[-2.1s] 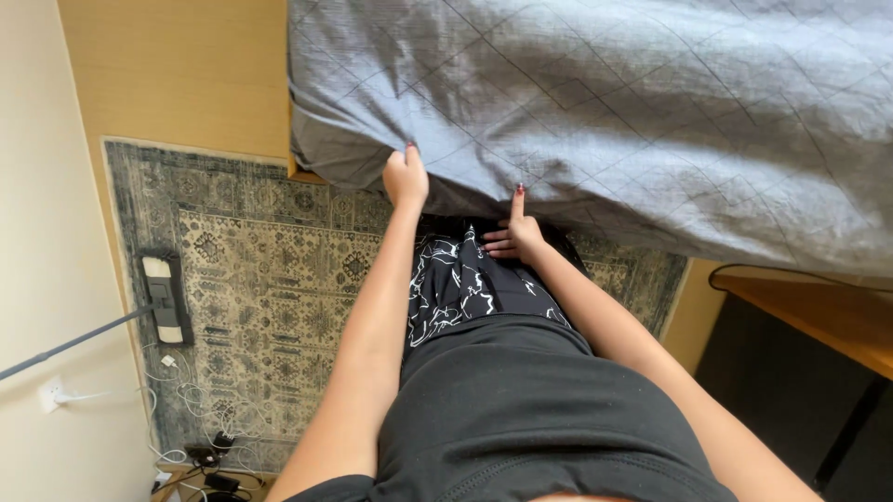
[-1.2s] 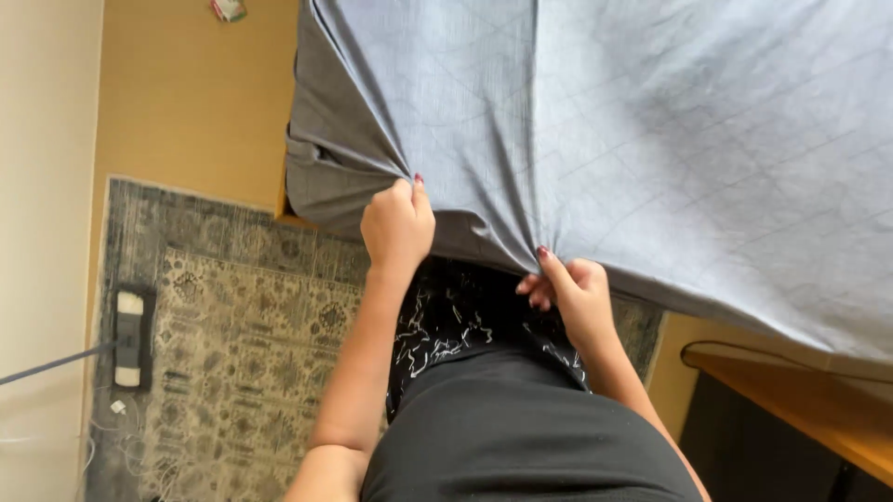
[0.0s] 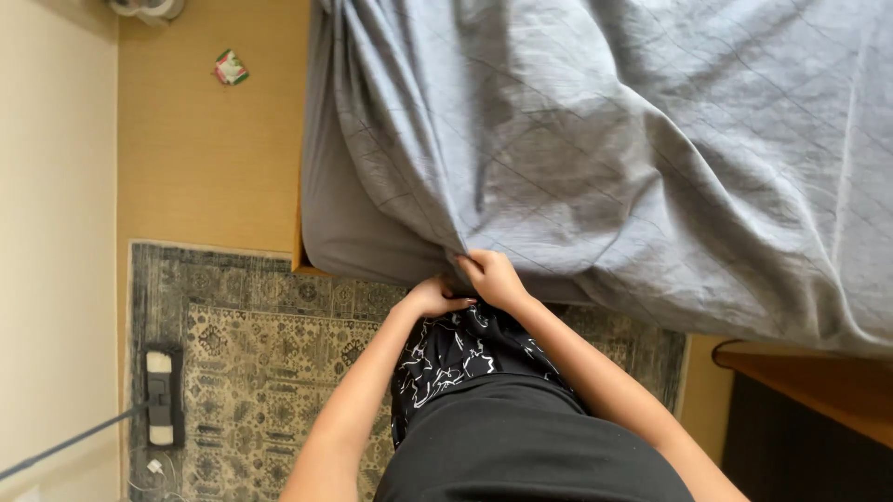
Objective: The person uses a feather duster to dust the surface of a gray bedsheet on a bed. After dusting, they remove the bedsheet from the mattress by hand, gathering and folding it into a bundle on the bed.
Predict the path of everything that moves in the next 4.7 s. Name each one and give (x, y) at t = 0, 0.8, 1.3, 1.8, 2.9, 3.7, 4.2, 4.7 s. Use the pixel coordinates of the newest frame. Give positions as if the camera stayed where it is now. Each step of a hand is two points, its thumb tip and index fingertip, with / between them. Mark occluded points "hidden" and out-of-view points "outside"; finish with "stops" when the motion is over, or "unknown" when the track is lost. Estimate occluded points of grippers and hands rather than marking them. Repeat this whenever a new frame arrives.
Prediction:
gray diamond-patterned fitted bedsheet: (628, 146) (691, 177) (712, 187) (671, 163) (770, 191) (788, 142) outside outside
left hand: (470, 300)/(463, 283) (513, 229)/(511, 216) (473, 263)/(493, 267) (647, 316)/(629, 323) (787, 313)/(768, 308) (777, 256)/(775, 268) outside (875, 216)/(851, 243)
right hand: (458, 262)/(463, 266) (682, 292)/(652, 293) (806, 318)/(773, 305) (726, 318)/(713, 308) outside outside outside outside

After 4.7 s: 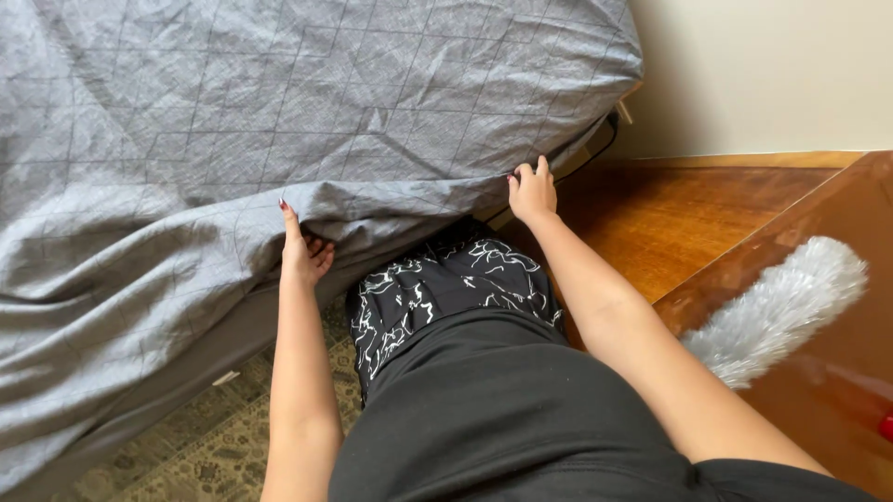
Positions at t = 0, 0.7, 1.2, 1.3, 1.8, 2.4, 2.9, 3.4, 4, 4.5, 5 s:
gray diamond-patterned fitted bedsheet: (265, 153) (273, 125) (262, 104) (259, 97) (166, 110) (141, 169) (126, 209) (118, 196) stops
left hand: (286, 210)/(311, 231) (224, 204)/(239, 236) (199, 188)/(217, 193) (195, 188)/(213, 198) outside/(65, 337) (320, 279)/(345, 299) (312, 270)/(337, 275) (304, 365)/(295, 360) (240, 494)/(207, 489) outside outside
right hand: (509, 178)/(518, 173) (548, 140)/(536, 164) (609, 125)/(600, 133) (625, 121)/(617, 132) (418, 98)/(447, 120) (454, 209)/(446, 220) (328, 274)/(331, 264) (361, 329)/(360, 323) (231, 485)/(225, 471) outside outside

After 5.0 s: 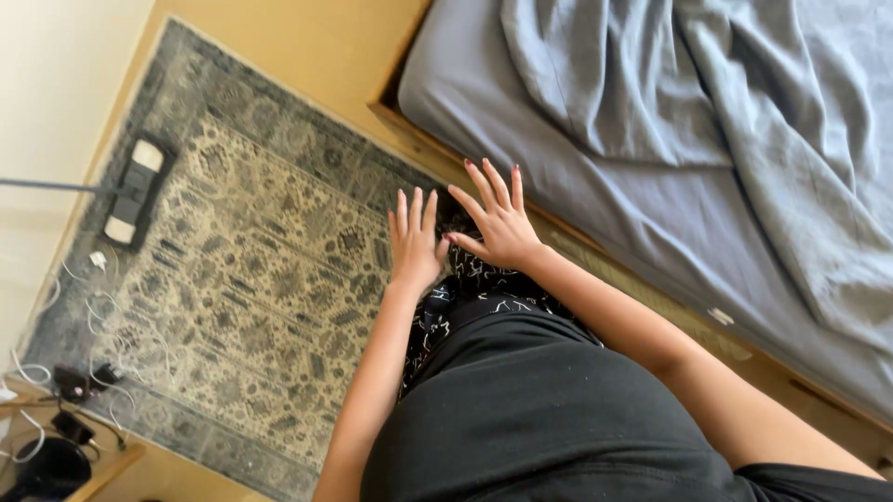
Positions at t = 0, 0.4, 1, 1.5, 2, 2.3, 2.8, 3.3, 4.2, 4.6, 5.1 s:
gray diamond-patterned fitted bedsheet: (733, 105) (733, 105) (733, 105) (733, 105) (733, 105) (733, 105) outside outside outside outside outside
left hand: (447, 236)/(431, 190) (383, 146)/(363, 88) outside outside outside outside outside outside outside outside outside
right hand: (449, 237)/(454, 185) (390, 133)/(397, 80) outside outside outside outside outside outside outside outside outside

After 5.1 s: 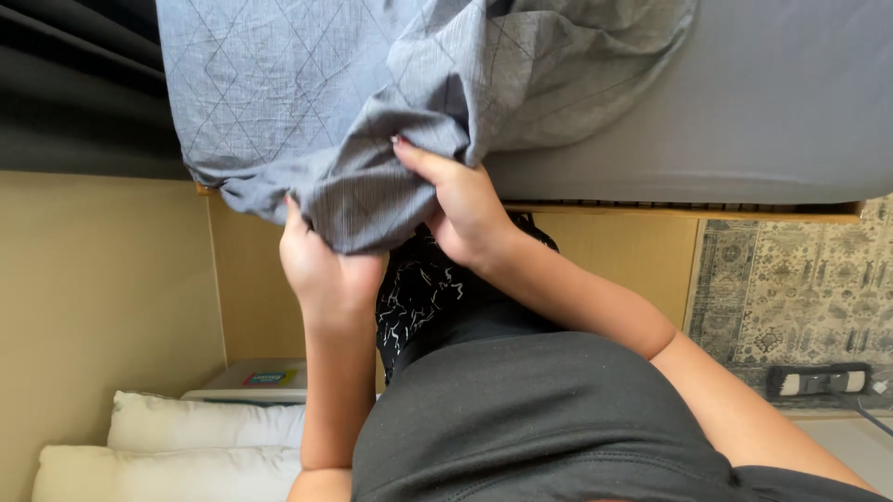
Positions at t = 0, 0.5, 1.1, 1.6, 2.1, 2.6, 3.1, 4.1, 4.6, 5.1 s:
gray diamond-patterned fitted bedsheet: (405, 91) (403, 89) (409, 81) (454, 24) outside (495, 60) (488, 43) outside outside outside
left hand: (294, 185)/(339, 146) (274, 187)/(295, 168) (244, 226)/(263, 210) (371, 81)/(405, 105) (407, 76)/(438, 48) (346, 145)/(364, 145) (357, 132)/(353, 124) (265, 149)/(284, 118) (357, 94)/(365, 98) outside
right hand: (402, 147)/(394, 128) (475, 204)/(465, 198) (429, 188)/(426, 178) (544, 111)/(538, 104) (720, 65)/(719, 35) (511, 191)/(518, 205) (484, 195)/(483, 199) (577, 131)/(591, 128) (569, 88)/(575, 102) outside

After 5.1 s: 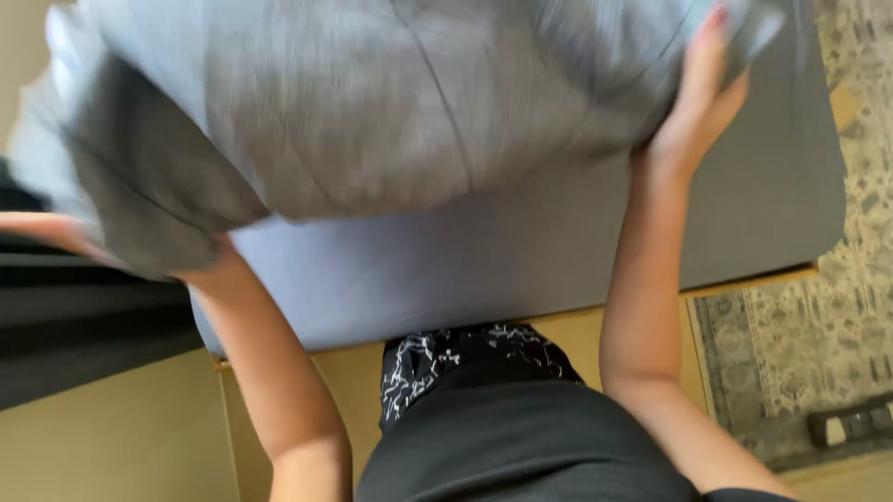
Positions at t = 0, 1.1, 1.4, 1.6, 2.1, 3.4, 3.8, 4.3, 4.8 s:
gray diamond-patterned fitted bedsheet: (384, 105) (394, 119) (422, 134) (432, 169) (418, 158) (367, 194) (376, 193) (370, 201) (374, 159)
left hand: (287, 188)/(293, 171) (249, 202)/(277, 176) (365, 291)/(360, 286) (365, 301)/(364, 302) (356, 301)/(355, 302) (310, 349)/(299, 311) (303, 356)/(296, 323) (215, 353)/(222, 337) (166, 327)/(160, 314)
right hand: (688, 63)/(685, 35) (611, 181)/(615, 195) (569, 255)/(578, 255) (554, 294)/(567, 307) (550, 291)/(569, 302) (276, 330)/(269, 316) (277, 306)/(271, 292) (244, 322)/(255, 303) (239, 323)/(261, 300)

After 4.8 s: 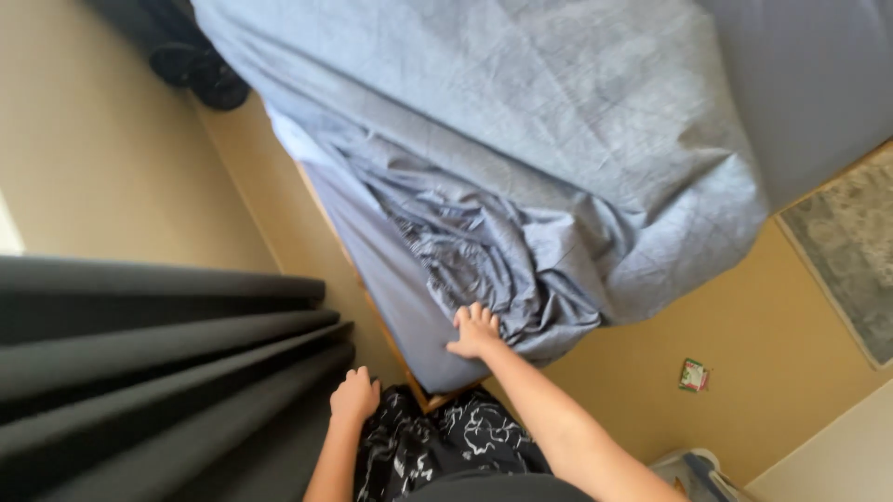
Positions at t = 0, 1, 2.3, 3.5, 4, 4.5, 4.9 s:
gray diamond-patterned fitted bedsheet: (530, 153) (447, 85) (464, 139) (381, 42) (360, 21) (411, 45) (457, 71)
left hand: (380, 384)/(366, 374) (366, 214)/(363, 221) (276, 210)/(306, 201) (243, 112)/(266, 126) (234, 17)/(255, 24) (376, 226)/(387, 234) (340, 196)/(344, 202)
right hand: (451, 353)/(460, 325) (456, 327)/(458, 326) (454, 314)/(449, 320) (218, 160)/(230, 174) (328, 210)/(338, 220) (431, 204)/(448, 191) (377, 181)/(420, 180)

